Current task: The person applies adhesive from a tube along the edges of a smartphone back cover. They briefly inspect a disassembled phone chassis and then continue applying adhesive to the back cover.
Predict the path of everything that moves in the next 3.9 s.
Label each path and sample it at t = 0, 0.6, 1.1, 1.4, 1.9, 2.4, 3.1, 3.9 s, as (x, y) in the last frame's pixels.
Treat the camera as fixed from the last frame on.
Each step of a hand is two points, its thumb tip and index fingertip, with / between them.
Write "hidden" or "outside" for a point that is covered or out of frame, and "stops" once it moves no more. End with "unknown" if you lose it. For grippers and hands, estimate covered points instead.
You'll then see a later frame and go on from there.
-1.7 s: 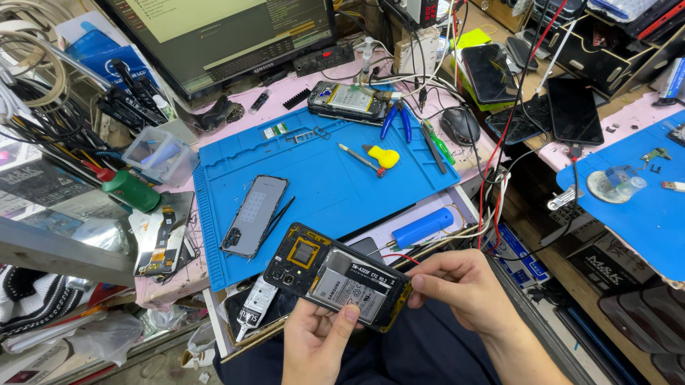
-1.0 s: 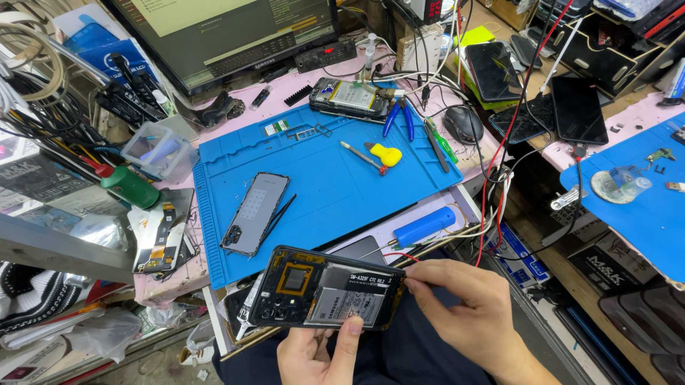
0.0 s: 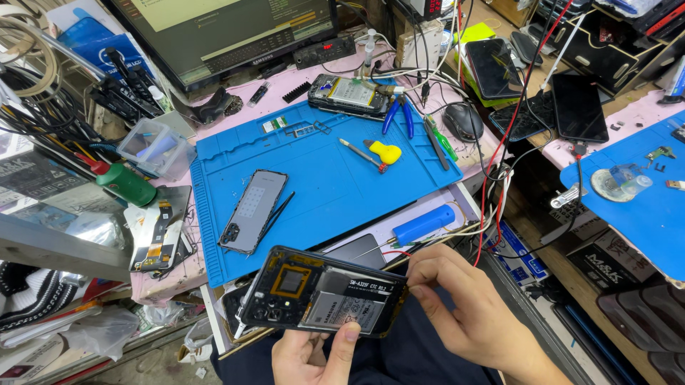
right hand: (417, 289)/(417, 282) (418, 292)/(410, 276) (414, 285)/(413, 281) (413, 285)/(411, 281) (422, 285)/(409, 269) (415, 293)/(404, 281) stops

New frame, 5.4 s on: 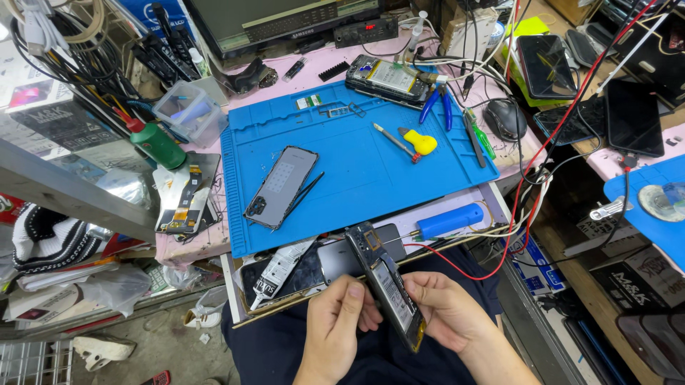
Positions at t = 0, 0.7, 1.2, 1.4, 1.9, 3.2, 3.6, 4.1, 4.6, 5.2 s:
open smartphone chassis with exposed battery: (385, 287) (392, 282) (399, 266) (401, 262) (405, 261) (405, 284) (406, 286) (398, 275) (403, 275) (404, 279)
gray smartphone back cover: (281, 187) (281, 187) (281, 187) (281, 187) (278, 185) (382, 280) (385, 281) (374, 273) (378, 282) (380, 285)
left hand: (356, 284)/(371, 303) (386, 304)/(381, 313) (331, 261)/(324, 262) (285, 220)/(237, 190) (279, 224)/(222, 178) (404, 233)/(341, 177) (407, 234)/(346, 178) (402, 234)/(335, 172) (405, 241)/(335, 175) (406, 240)/(329, 178)
right hand: (409, 279)/(391, 283) (411, 277)/(395, 284) (427, 268)/(408, 263) (430, 267)/(413, 259) (434, 263)/(416, 256) (414, 278)/(395, 266) (414, 280)/(394, 267) (407, 281)/(398, 264) stops

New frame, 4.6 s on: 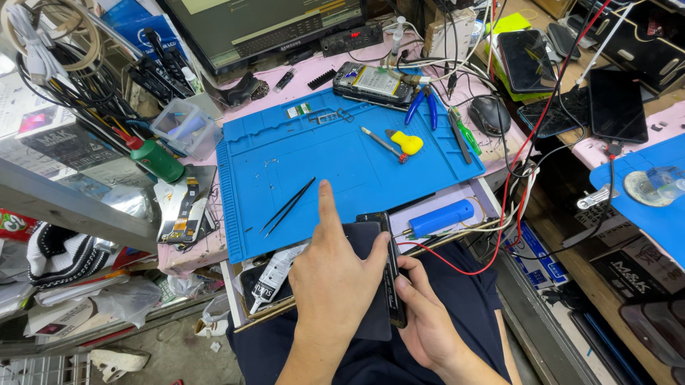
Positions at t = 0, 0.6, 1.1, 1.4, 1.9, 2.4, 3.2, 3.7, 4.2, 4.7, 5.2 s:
open smartphone chassis with exposed battery: (393, 274) (394, 277) (397, 281) (395, 282) (396, 268) (377, 282) (375, 288) (372, 294) (377, 312) (368, 294) (385, 325)
gray smartphone back cover: (369, 281) (371, 284) (374, 281) (373, 281) (376, 280) (376, 285) (371, 291) (368, 298) (371, 319) (364, 297) (383, 328)
left hand: (388, 239)/(316, 179) (388, 238)/(310, 182) (388, 234)/(311, 183) (388, 235)/(312, 184) (357, 232)/(324, 210) (337, 251)/(346, 236) (332, 262)/(337, 246) (329, 268)/(329, 254) (365, 282)/(364, 274) (385, 293)/(367, 269) (314, 239)/(323, 239)
right hand: (400, 280)/(391, 263) (400, 283)/(392, 265) (400, 286)/(388, 267) (399, 287)/(387, 269) (408, 279)/(383, 267) (414, 283)/(385, 272) (413, 287)/(389, 276) (413, 297)/(396, 283) (403, 311)/(392, 300) (393, 301)/(390, 291) (402, 301)/(392, 298)

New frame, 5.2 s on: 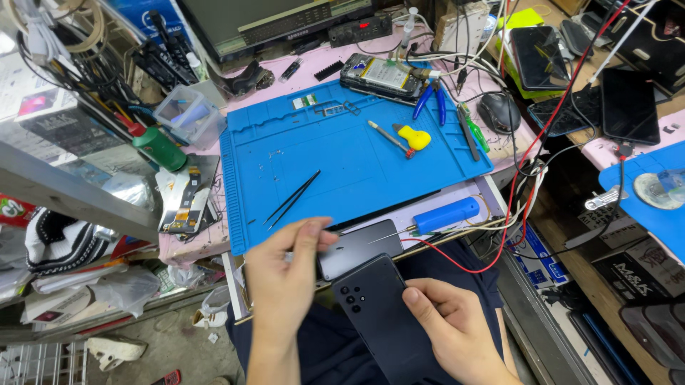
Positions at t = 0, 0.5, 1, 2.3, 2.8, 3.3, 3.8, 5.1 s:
open smartphone chassis with exposed battery: (387, 319) (382, 304) (366, 297) (372, 264) (346, 272) (318, 275) (334, 288) (347, 210)
gray smartphone back cover: (386, 321) (381, 306) (364, 299) (368, 265) (340, 274) (298, 286) (302, 298) (253, 298)
left hand: (319, 229)/(328, 231) (358, 293)/(365, 274) (336, 292)/(345, 276) (346, 280)/(343, 298) (309, 289)/(314, 313) (315, 297)/(240, 248) (322, 300)/(277, 246) (206, 293)/(250, 244)
right hand: (406, 295)/(395, 292) (407, 285)/(391, 278) (404, 309)/(392, 294) (407, 289)/(389, 263) (372, 304)/(360, 266) (342, 317)/(333, 283) (348, 323)/(334, 281) (374, 231)/(343, 211)

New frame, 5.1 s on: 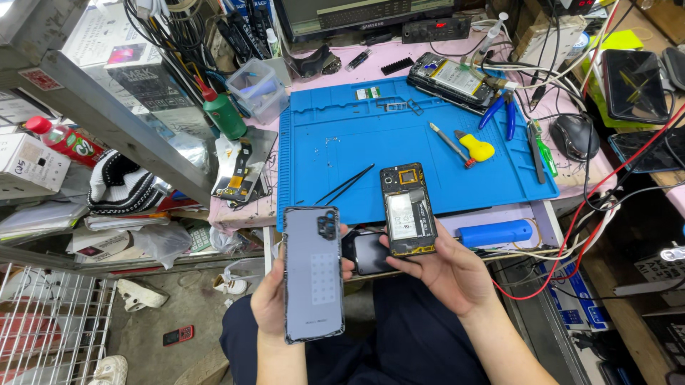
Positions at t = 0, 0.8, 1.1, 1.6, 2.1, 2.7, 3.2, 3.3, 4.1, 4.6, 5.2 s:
open smartphone chassis with exposed battery: (408, 210) (403, 192) stops
gray smartphone back cover: (314, 274) (303, 266) (298, 267) (304, 269) (233, 271) (278, 290) (267, 297) (273, 295) (327, 197) (324, 203) (324, 203)
black and white adhesive tube: (313, 256) (313, 256) (313, 256) (313, 256) (313, 256) (334, 276) (351, 292) (352, 309) (397, 329) (412, 355) (386, 306)
small white tube cap: (291, 278) (291, 278) (291, 278) (291, 278) (291, 278) (318, 260) (343, 244) (341, 254) (373, 265) (364, 313) (314, 327)
left hand: (274, 259)/(317, 222) (261, 254)/(307, 217) (254, 256)/(300, 218) (258, 255)/(304, 218) (185, 272)/(231, 220) (225, 293)/(274, 242) (210, 297)/(278, 238) (217, 294)/(286, 235) (295, 178)/(296, 174) (362, 320)/(368, 312) (321, 325)/(319, 327)
right hand: (440, 236)/(408, 210) (488, 224)/(487, 215) (489, 230)/(492, 220) (496, 157)/(504, 142) (371, 278)/(355, 264) (332, 278)/(322, 269) (362, 307)/(364, 269) (366, 322)/(355, 281) (398, 322)/(372, 307) (431, 345)/(381, 351) (419, 333)/(413, 278)

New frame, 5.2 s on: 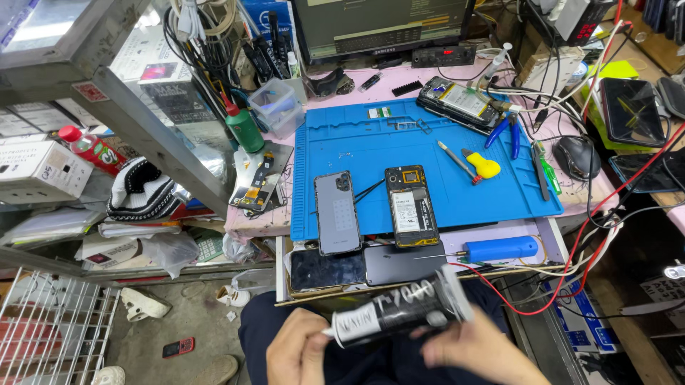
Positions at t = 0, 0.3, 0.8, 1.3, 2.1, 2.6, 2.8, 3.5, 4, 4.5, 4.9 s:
gray smartphone back cover: (337, 213) (337, 213) (337, 213) (338, 216) (407, 297) (410, 303) (410, 303) (412, 305) stops
black and white adhesive tube: (398, 310) (463, 318) (488, 315) (477, 320) (480, 332) (472, 351) (474, 353) (479, 354) (485, 350) (485, 348) (491, 343)
small white tube cap: (325, 334) hidden hidden hidden (316, 273) stops
left hand: (332, 331)/(330, 333) (360, 334)/(353, 331) (319, 267)/(328, 257) (314, 243)/(348, 227) (357, 311)/(397, 276) (361, 317)/(405, 281) (361, 318)/(406, 284) (362, 318)/(407, 286) (362, 320)/(410, 289) (363, 322)/(412, 292) (364, 322)/(416, 293)
right hand: (427, 343)/(420, 290) (455, 313)/(440, 300) (462, 318)/(461, 306) (457, 323)/(448, 315) (447, 358)/(456, 312) (445, 377)/(451, 334) (445, 376)/(450, 337) (448, 371)/(454, 336) (451, 369)/(458, 334) (451, 367)/(459, 332) (456, 360)/(465, 326)

